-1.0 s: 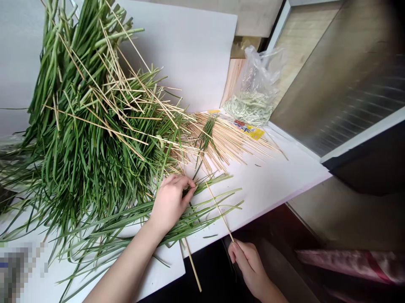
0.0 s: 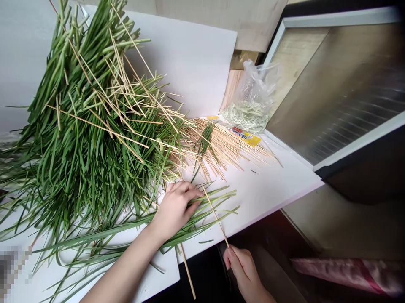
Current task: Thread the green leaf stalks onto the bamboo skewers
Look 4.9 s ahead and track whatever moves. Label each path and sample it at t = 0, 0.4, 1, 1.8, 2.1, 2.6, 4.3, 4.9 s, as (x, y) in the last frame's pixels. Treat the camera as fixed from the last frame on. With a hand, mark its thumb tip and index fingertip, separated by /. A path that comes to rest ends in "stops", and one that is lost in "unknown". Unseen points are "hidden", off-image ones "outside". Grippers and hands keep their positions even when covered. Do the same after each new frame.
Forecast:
left hand: (200, 200)/(203, 197) (194, 187)/(199, 182) (195, 189)/(201, 185) (196, 189)/(199, 195) (195, 190)/(201, 188) (194, 190)/(200, 186) (148, 177)/(161, 170) (144, 175)/(160, 174)

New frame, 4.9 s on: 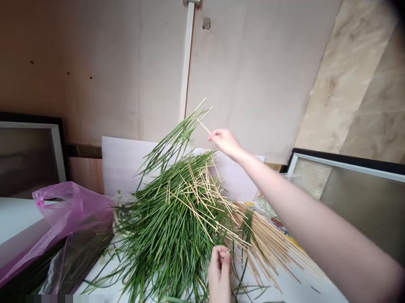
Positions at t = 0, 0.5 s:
bamboo skewer with green stalks: (202, 125) (202, 168)
left hand: (226, 250)/(229, 252) (232, 252)/(234, 261)
right hand: (211, 138)/(208, 143) (203, 182)/(203, 175)

